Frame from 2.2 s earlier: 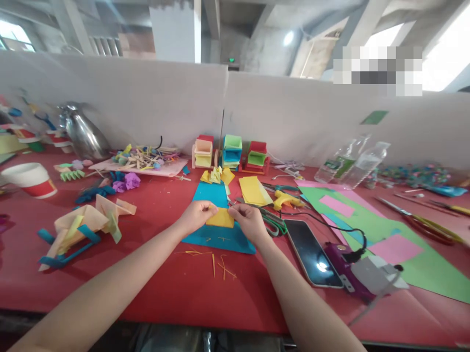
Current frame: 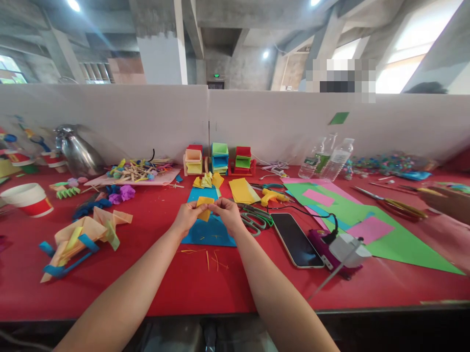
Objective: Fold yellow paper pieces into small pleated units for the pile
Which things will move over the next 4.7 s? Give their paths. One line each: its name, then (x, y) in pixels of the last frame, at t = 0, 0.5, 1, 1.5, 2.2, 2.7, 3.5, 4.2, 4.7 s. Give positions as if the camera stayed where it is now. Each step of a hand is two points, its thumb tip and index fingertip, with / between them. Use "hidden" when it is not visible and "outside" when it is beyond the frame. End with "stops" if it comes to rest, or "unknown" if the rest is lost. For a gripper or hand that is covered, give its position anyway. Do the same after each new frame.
folded yellow paper: (205, 207) (208, 212) (208, 212) (200, 203) (202, 201) (202, 201) (203, 196) (205, 196) (216, 198)
left hand: (209, 204)/(209, 204) (213, 208)/(213, 210) (211, 207)/(213, 213) (200, 199)/(200, 207) (201, 198)/(203, 205) (201, 198)/(202, 207) (205, 200)/(202, 206) (206, 200)/(205, 206) (217, 201)/(217, 207)
right hand: (208, 204)/(214, 208) (212, 202)/(217, 210) (213, 200)/(217, 209) (204, 204)/(205, 202) (206, 201)/(206, 198) (206, 203)/(207, 198) (211, 203)/(210, 198) (212, 202)/(211, 198) (218, 199)/(223, 207)

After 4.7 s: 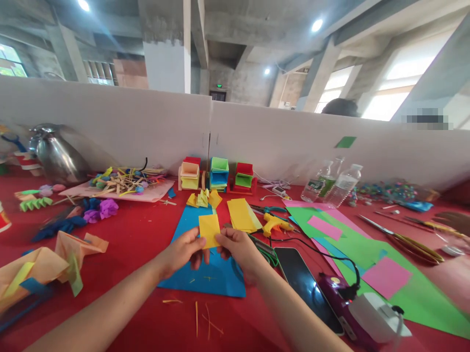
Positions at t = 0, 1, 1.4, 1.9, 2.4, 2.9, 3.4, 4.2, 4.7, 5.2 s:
folded yellow paper: (210, 231) (209, 246) (209, 249) (209, 267) (208, 276) (210, 256) (206, 248) (206, 250) (202, 255) (206, 263)
left hand: (211, 237)/(211, 242) (204, 251)/(208, 238) (206, 253)/(208, 243) (207, 260)/(212, 266) (209, 262)/(204, 282) (212, 262)/(207, 281) (211, 262)/(207, 275) (207, 266)/(213, 276) (201, 249)/(199, 265) (203, 255)/(196, 270)
right hand: (213, 234)/(219, 243) (213, 252)/(210, 243) (215, 252)/(213, 245) (213, 260)/(220, 273) (215, 251)/(228, 271) (213, 251)/(221, 268) (209, 259)/(216, 273) (210, 258)/(215, 273) (208, 264)/(216, 278) (214, 257)/(222, 266)

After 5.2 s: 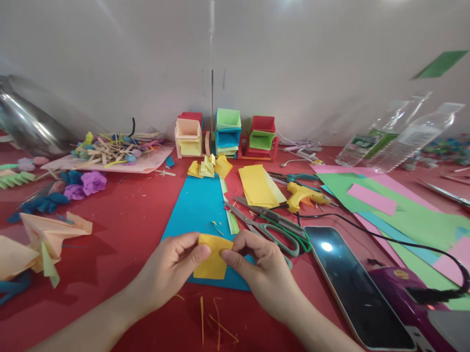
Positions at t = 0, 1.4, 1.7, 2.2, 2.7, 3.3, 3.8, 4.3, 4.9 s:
folded yellow paper: (213, 257) (202, 251) (202, 246) (203, 245) (204, 248) (214, 258) (215, 283) (226, 266) (231, 230)
left hand: (208, 246)/(200, 265) (203, 228)/(210, 235) (209, 237)/(217, 249) (204, 236)/(211, 237) (205, 235)/(211, 232) (214, 255)/(216, 270) (220, 265)/(201, 294) (215, 257)/(201, 284) (209, 242)/(221, 258)
right hand: (224, 249)/(236, 263) (220, 247)/(229, 259) (220, 244)/(228, 257) (220, 244)/(222, 250) (215, 265)/(205, 262) (222, 251)/(218, 253) (223, 255)/(226, 269) (230, 240)/(236, 251) (247, 225)/(246, 231)

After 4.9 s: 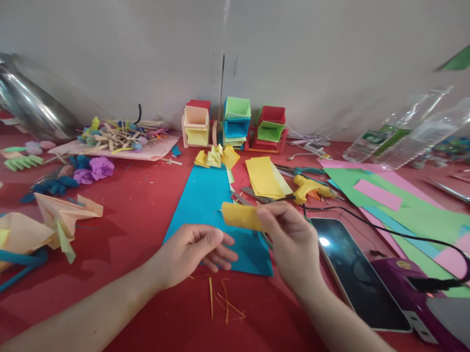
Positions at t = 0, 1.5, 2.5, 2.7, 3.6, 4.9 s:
folded yellow paper: (243, 217) (220, 220) (222, 229) (221, 228) (229, 226) (217, 233)
left hand: (222, 227)/(232, 242) (226, 235)/(225, 242) (218, 222)/(228, 226) (221, 226)/(227, 222) (220, 223)/(213, 215) (211, 214)/(209, 215)
right hand: (260, 213)/(258, 218) (237, 227)/(244, 246) (220, 257)/(224, 219) (219, 260)/(223, 218) (234, 240)/(229, 234) (231, 236)/(224, 228)

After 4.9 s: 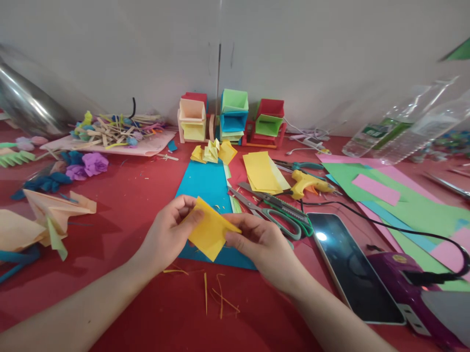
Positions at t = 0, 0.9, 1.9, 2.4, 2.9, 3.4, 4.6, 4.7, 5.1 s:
folded yellow paper: (211, 229) (211, 222) (214, 227) (213, 227) (214, 228) (213, 234) (204, 235) (202, 233) (201, 226)
left hand: (206, 209)/(204, 211) (210, 215)/(220, 222) (214, 220)/(226, 221) (214, 222)/(225, 221) (215, 222)/(226, 221) (217, 225)/(223, 216) (216, 224)/(218, 225) (214, 222)/(216, 221) (213, 219)/(211, 220)
right hand: (225, 232)/(219, 224) (228, 226)/(228, 214) (233, 219)/(236, 226) (232, 220)/(239, 227) (233, 218)/(240, 228) (230, 223)/(239, 226) (220, 233)/(230, 242) (216, 238)/(227, 249) (215, 238)/(227, 263)

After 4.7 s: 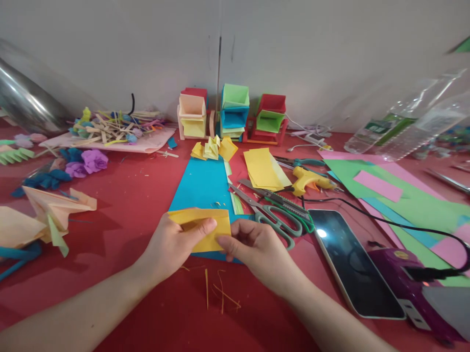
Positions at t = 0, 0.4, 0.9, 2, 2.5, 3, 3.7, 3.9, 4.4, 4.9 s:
folded yellow paper: (203, 230) (202, 222) (202, 221) (212, 229) (222, 220) (230, 201) (223, 203) (221, 198) (215, 193) (184, 173)
left hand: (215, 218)/(216, 218) (214, 216)/(212, 217) (212, 214)/(210, 214) (221, 223)/(221, 214) (227, 237)/(221, 246) (221, 217)/(220, 225) (219, 203)/(223, 211) (216, 201)/(216, 208) (209, 195)/(213, 200) (191, 182)/(193, 178)
right hand: (217, 235)/(228, 246) (216, 235)/(229, 259) (215, 242)/(225, 258) (217, 244)/(215, 255) (223, 239)/(223, 248) (229, 225)/(228, 239) (227, 221)/(220, 235) (223, 221)/(221, 234) (223, 195)/(219, 195) (198, 176)/(199, 177)

